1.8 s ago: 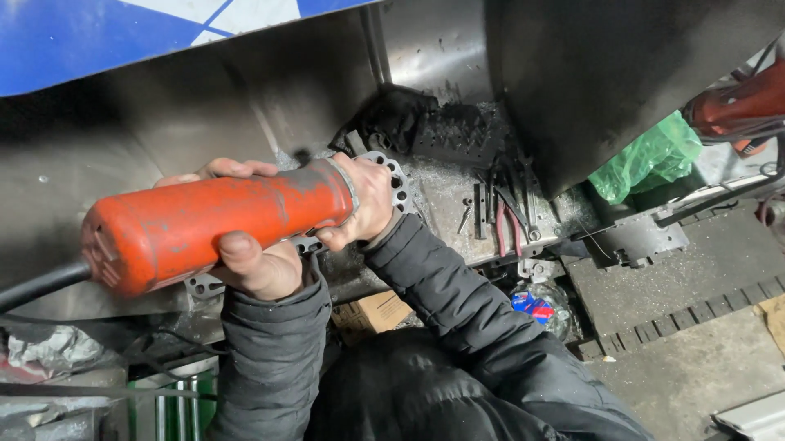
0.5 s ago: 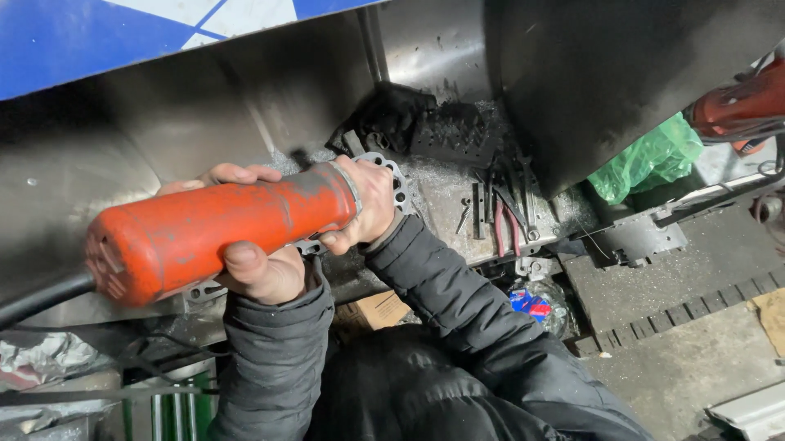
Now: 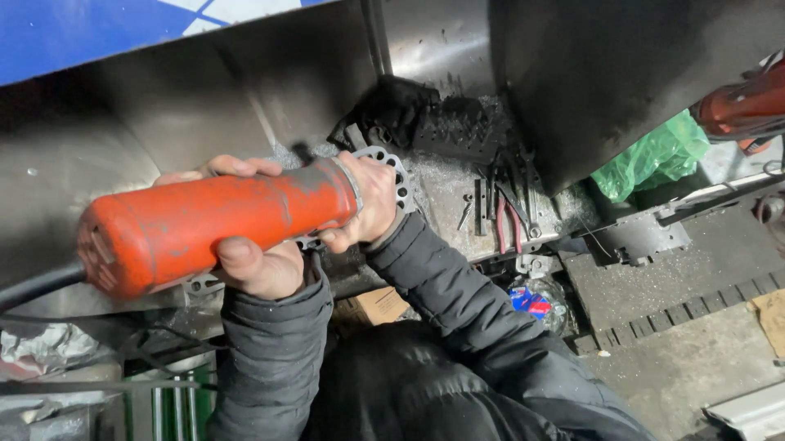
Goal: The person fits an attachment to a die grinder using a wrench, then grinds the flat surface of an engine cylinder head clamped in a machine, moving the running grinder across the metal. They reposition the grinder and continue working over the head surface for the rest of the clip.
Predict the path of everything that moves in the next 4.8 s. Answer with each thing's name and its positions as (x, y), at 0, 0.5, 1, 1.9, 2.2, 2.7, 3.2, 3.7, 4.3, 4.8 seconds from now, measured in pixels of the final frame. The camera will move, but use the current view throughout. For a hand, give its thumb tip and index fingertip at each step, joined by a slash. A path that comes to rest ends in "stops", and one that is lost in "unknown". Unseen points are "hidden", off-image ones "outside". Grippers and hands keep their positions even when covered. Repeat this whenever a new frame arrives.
orange corded die grinder: (233, 220) (233, 238) (227, 238) (214, 231) (220, 229) (221, 237) (218, 241) (227, 245) (222, 244) (233, 240)
left hand: (236, 254)/(169, 192) (239, 269)/(173, 208) (227, 271)/(167, 208) (200, 262)/(148, 201) (215, 226)/(130, 214) (217, 230)/(143, 209) (213, 234)/(106, 218) (217, 241)/(114, 226) (212, 251)/(108, 230) (221, 249)/(118, 229)
right hand: (312, 237)/(318, 169) (314, 253)/(316, 184) (308, 252)/(313, 181) (300, 243)/(305, 176) (299, 239)/(305, 177) (303, 247)/(309, 183) (301, 248)/(306, 180) (306, 252)/(314, 188) (301, 249)/(308, 186) (308, 248)/(316, 186)

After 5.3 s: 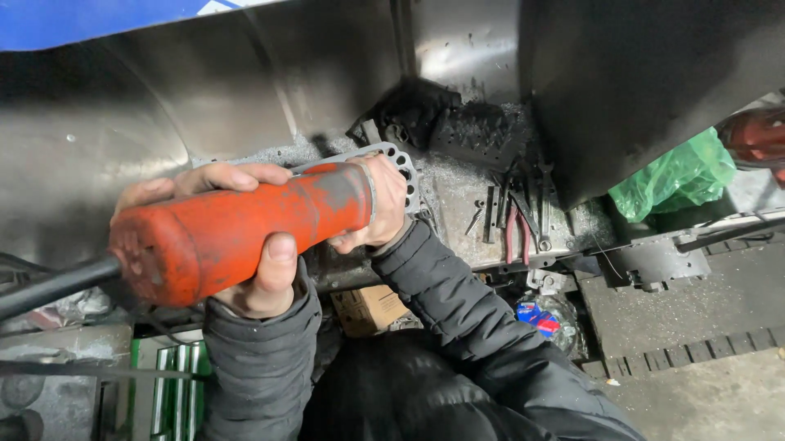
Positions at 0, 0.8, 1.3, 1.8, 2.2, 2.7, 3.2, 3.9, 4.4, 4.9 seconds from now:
orange corded die grinder: (255, 224) (270, 221) (278, 212) (276, 206) (207, 289) (218, 314) (256, 335) (292, 343) (284, 379) (311, 375)
left hand: (283, 229)/(162, 187) (310, 255)/(200, 192) (320, 238)/(209, 165) (312, 231)/(211, 160) (204, 374)/(70, 269) (265, 355)/(240, 262) (311, 341)/(270, 289) (335, 351)/(293, 307) (323, 390)/(279, 345) (355, 394)/(310, 338)
right hand: (319, 239)/(340, 169) (316, 230)/(335, 163) (323, 219)/(343, 163) (319, 215)/(341, 156) (299, 288)/(331, 187) (272, 331)/(287, 233) (311, 337)/(310, 252) (327, 331)/(333, 268) (312, 380)/(313, 304) (353, 373)/(330, 295)

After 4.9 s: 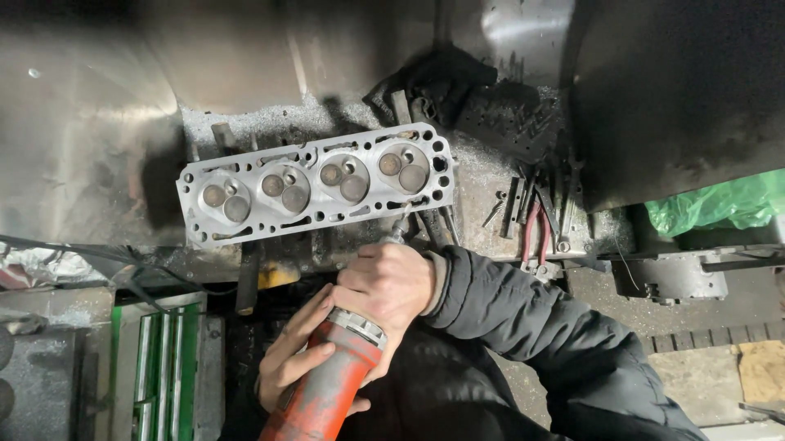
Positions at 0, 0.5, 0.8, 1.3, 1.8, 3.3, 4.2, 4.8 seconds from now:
orange corded die grinder: (325, 382) (333, 383) (335, 382) (344, 379) (350, 374) (323, 367) (370, 385) (303, 360)
left hand: (371, 404)/(327, 346) (360, 404)/(354, 340) (366, 397)/(358, 349) (360, 385)/(369, 344) (367, 390)/(377, 340) (359, 379)/(352, 327) (412, 394)/(395, 337) (341, 371)/(340, 318)
right hand: (368, 378)/(347, 294) (375, 369)/(349, 288) (373, 370)/(345, 288) (384, 368)/(357, 286) (388, 364)/(365, 283) (369, 348)/(349, 270) (390, 334)/(393, 277) (355, 317)/(366, 268)

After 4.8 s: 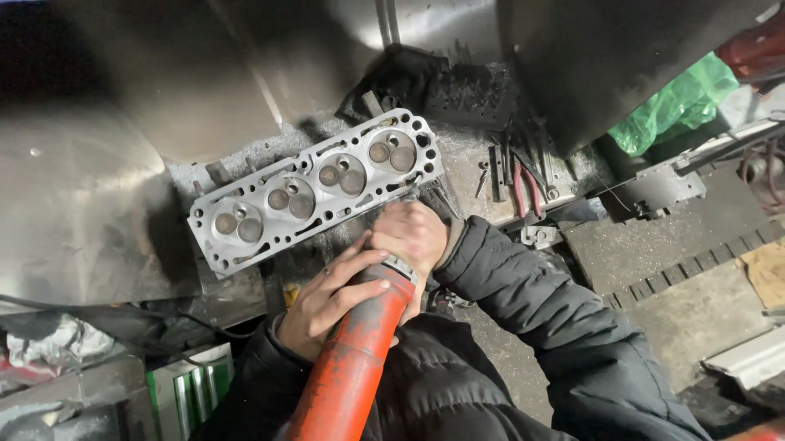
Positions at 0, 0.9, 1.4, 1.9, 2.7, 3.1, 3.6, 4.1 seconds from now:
orange corded die grinder: (356, 341) (357, 345) (374, 349) (394, 349) (390, 343) (395, 338) (399, 335) (389, 329)
left hand: (395, 340)/(382, 282) (395, 349)/(378, 293) (410, 351)/(390, 297) (430, 351)/(407, 300) (428, 343)/(408, 286) (435, 340)/(415, 282) (442, 329)/(418, 271) (437, 328)/(413, 260)
right hand: (390, 295)/(388, 246) (395, 325)/(383, 255) (401, 323)/(388, 259) (413, 322)/(395, 262) (404, 305)/(390, 255) (408, 305)/(393, 250) (418, 308)/(402, 244) (405, 294)/(394, 239)

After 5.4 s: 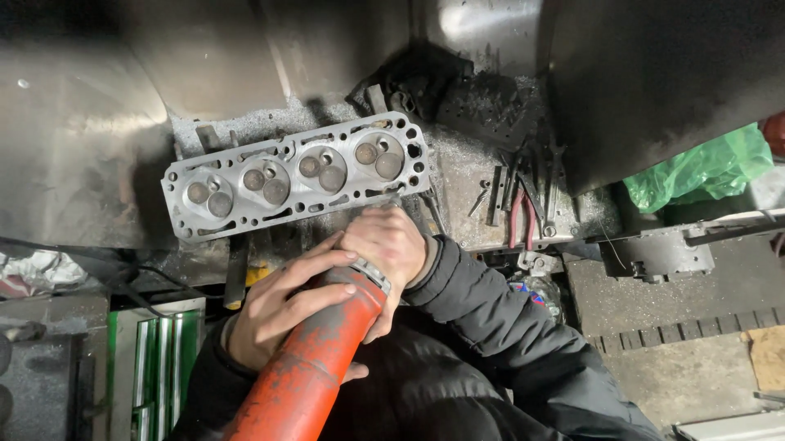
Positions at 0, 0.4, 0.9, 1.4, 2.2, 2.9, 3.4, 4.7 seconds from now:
orange corded die grinder: (314, 348) (349, 352) (405, 361) (439, 356) (380, 359) (284, 334) (327, 353) (240, 314)
left hand: (364, 363)/(347, 286) (399, 364)/(371, 295) (453, 360)/(412, 304) (484, 348)/(439, 305) (424, 372)/(394, 311) (328, 355)/(320, 287) (368, 370)/(347, 305) (313, 343)/(301, 248)
right hand: (359, 326)/(353, 251) (387, 337)/(367, 256) (419, 323)/(390, 264) (460, 332)/(405, 271) (411, 335)/(386, 264) (338, 325)/(343, 246) (374, 339)/(368, 262) (317, 308)/(317, 228)

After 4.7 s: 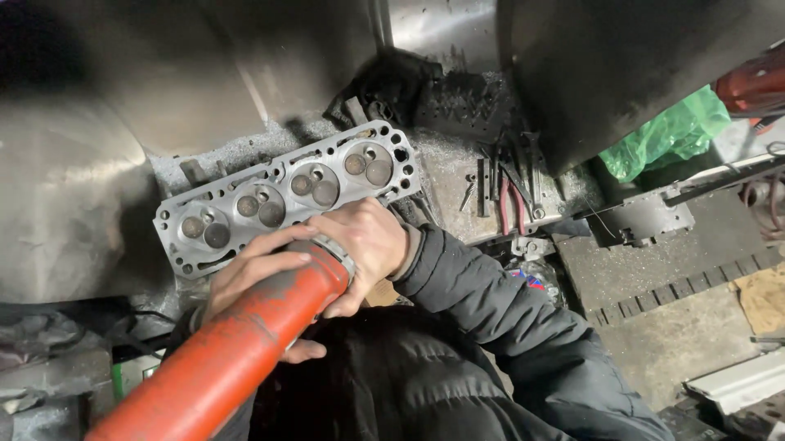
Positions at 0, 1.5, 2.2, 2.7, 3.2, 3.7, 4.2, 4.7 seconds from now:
orange corded die grinder: (251, 331) (247, 321) (258, 318) (262, 320) (263, 324) (271, 318) (274, 319) (289, 358)
left hand: (328, 347)/(303, 255) (335, 330)/(307, 239) (345, 330)/(316, 235) (346, 334)/(317, 236) (350, 334)/(320, 239) (349, 337)/(319, 241) (349, 340)/(320, 240) (353, 383)/(305, 300)
right hand: (326, 315)/(314, 236) (328, 303)/(314, 221) (332, 305)/(316, 220) (333, 309)/(317, 220) (337, 307)/(320, 230) (336, 311)/(323, 233) (337, 313)/(319, 232) (342, 357)/(317, 275)

